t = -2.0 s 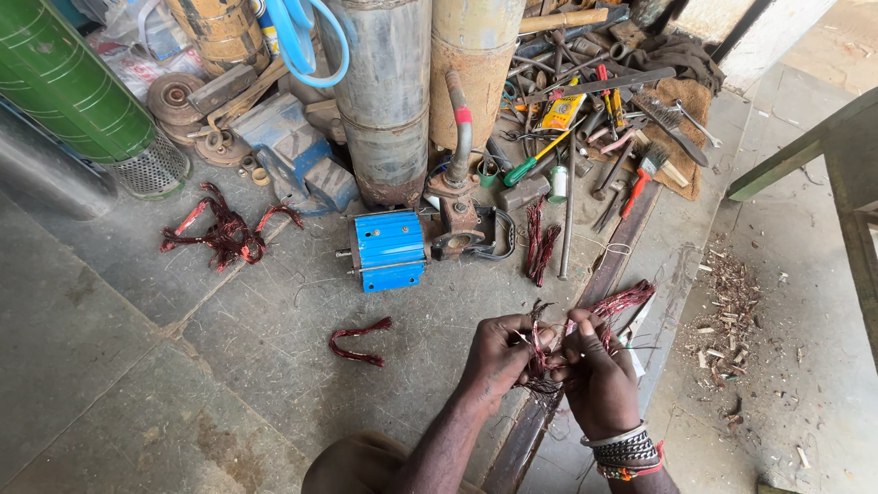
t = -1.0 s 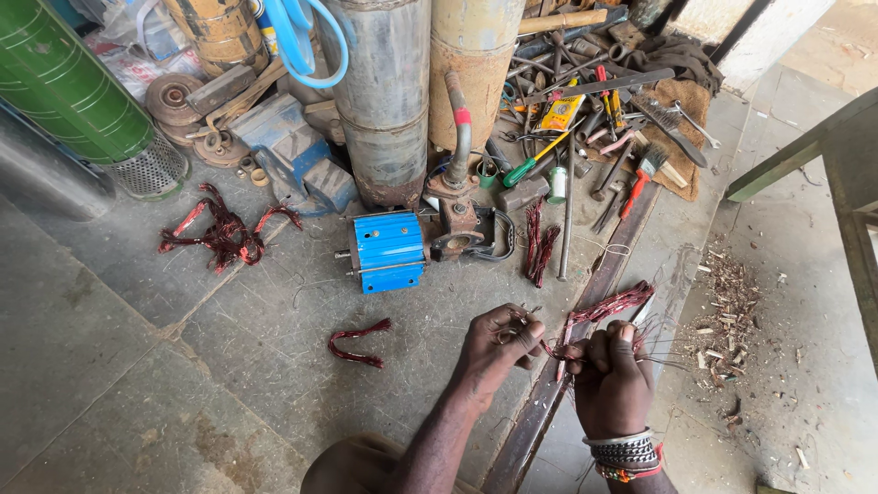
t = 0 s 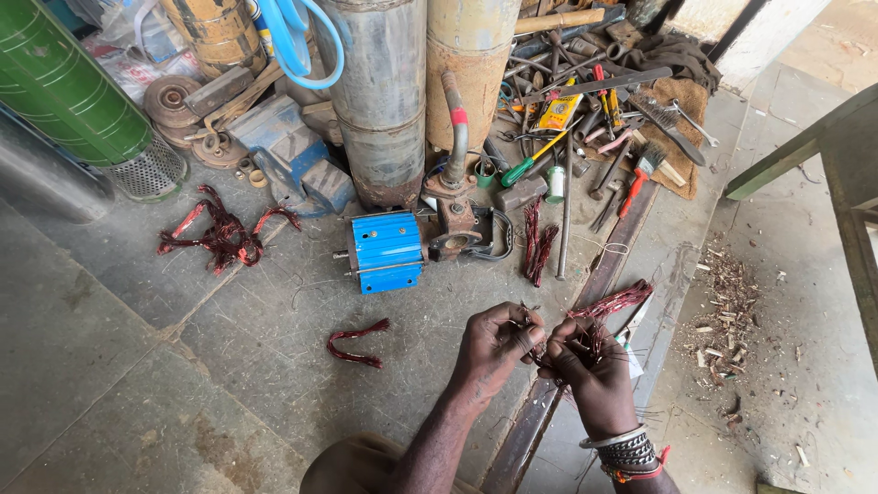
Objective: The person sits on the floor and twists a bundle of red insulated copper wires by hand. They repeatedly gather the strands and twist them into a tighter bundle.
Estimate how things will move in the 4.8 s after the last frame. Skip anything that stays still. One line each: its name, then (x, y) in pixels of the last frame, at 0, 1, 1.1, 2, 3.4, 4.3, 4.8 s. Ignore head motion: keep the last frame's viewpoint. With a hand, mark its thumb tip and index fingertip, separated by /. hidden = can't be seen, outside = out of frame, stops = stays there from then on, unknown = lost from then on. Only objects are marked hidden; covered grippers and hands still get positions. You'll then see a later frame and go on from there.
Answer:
bundle of red copper wires: (549, 357) (552, 360) (551, 360) (555, 363) (547, 364) (541, 374) (537, 381)
left hand: (542, 329)/(540, 329) (545, 339)/(540, 322) (538, 338)/(536, 321) (529, 319)/(533, 316) (552, 334)/(551, 334) (520, 315)/(525, 319) (510, 321)/(519, 321)
right hand: (555, 347)/(558, 335) (565, 338)/(551, 335) (558, 340)/(551, 339) (593, 332)/(586, 330) (561, 341)/(557, 343) (583, 337)/(573, 335) (594, 349)/(583, 352)

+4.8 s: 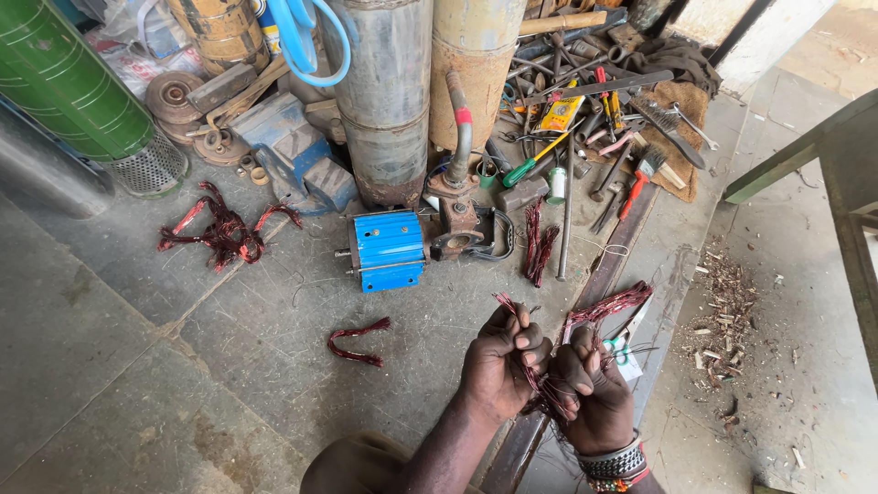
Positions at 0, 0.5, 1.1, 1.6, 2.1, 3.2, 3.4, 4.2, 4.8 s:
bundle of red copper wires: (539, 381) (545, 369) (570, 371) (558, 368) (555, 372) (544, 377) stops
left hand: (513, 321)/(522, 321) (519, 309)/(526, 313) (563, 359)/(567, 342) (530, 318)/(536, 318) (545, 328)/(550, 321) (539, 327)/(540, 320) (543, 330)/(543, 321) (536, 327)/(535, 322) (538, 332)/(542, 327)
right hand: (596, 350)/(586, 353) (581, 342)/(572, 334) (634, 326)/(617, 334) (612, 325)/(588, 330) (589, 332)/(578, 318) (564, 343)/(555, 336) (560, 345)/(554, 342) (572, 339)/(560, 342) (561, 345)/(553, 335)

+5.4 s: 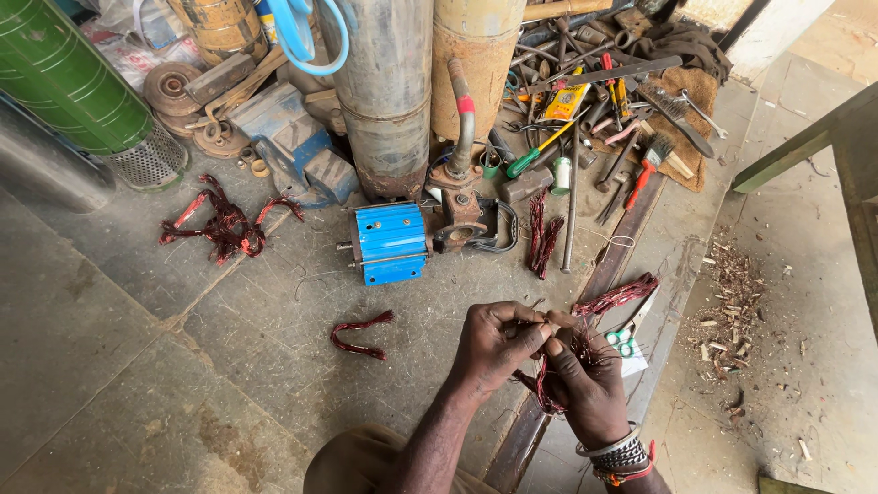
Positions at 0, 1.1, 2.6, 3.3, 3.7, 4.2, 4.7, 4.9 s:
bundle of red copper wires: (542, 381) (541, 385) (565, 364) (580, 389) (574, 390) (573, 402) stops
left hand: (546, 328)/(547, 324) (549, 328)/(547, 329) (556, 341)/(557, 337) (582, 354)/(578, 351) (569, 344)/(569, 342) (579, 359)/(575, 354) stops
right hand: (554, 344)/(550, 314) (555, 346)/(554, 320) (575, 377)/(591, 351) (597, 367)/(600, 352) (612, 366)/(607, 367) (598, 370)/(594, 351) (597, 375)/(596, 358) (595, 378)/(600, 366)

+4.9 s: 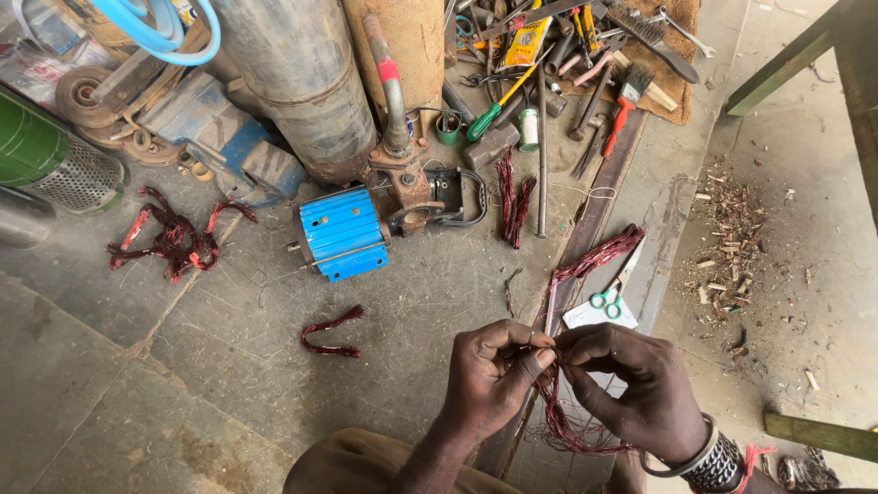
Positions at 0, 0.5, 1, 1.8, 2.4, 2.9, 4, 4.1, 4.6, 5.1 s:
bundle of red copper wires: (551, 408) (550, 415) (542, 412) (531, 385) (528, 383) (526, 382) (528, 390) (522, 392) (488, 372) (448, 338)
left hand: (547, 353)/(547, 348) (548, 357)/(547, 349) (556, 360)/(552, 356) (560, 370)/(556, 358) (560, 371)/(554, 361) (561, 371)/(553, 361) (507, 353)/(504, 345) (508, 356)/(503, 348) (524, 365)/(513, 355) (535, 371)/(522, 362)
right hand: (571, 375)/(574, 362) (573, 375)/(563, 346) (576, 375)/(568, 353) (580, 378)/(577, 362) (581, 383)/(574, 365) (579, 374)/(572, 361) (548, 353)/(541, 339) (551, 365)/(542, 341) (548, 379)/(533, 361) (551, 379)/(531, 359)

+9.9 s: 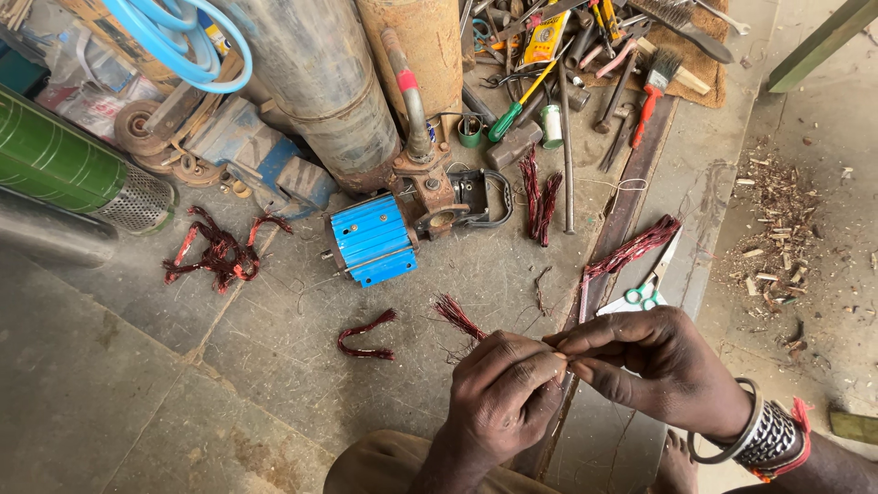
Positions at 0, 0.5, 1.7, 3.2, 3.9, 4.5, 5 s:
bundle of red copper wires: (473, 329) (474, 327) (545, 411) (546, 410) (539, 394) (550, 395) (557, 401)
left hand: (560, 372)/(557, 358) (563, 369)/(556, 359) (556, 345)/(543, 333) (559, 346)/(554, 337) (547, 338)/(550, 325) (561, 341)/(561, 338) (553, 347)/(561, 344)
right hand: (585, 376)/(565, 353) (584, 372)/(562, 348) (577, 363)/(553, 331) (579, 355)/(579, 340) (594, 340)/(579, 330) (592, 337)/(578, 319) (597, 334)/(584, 316)

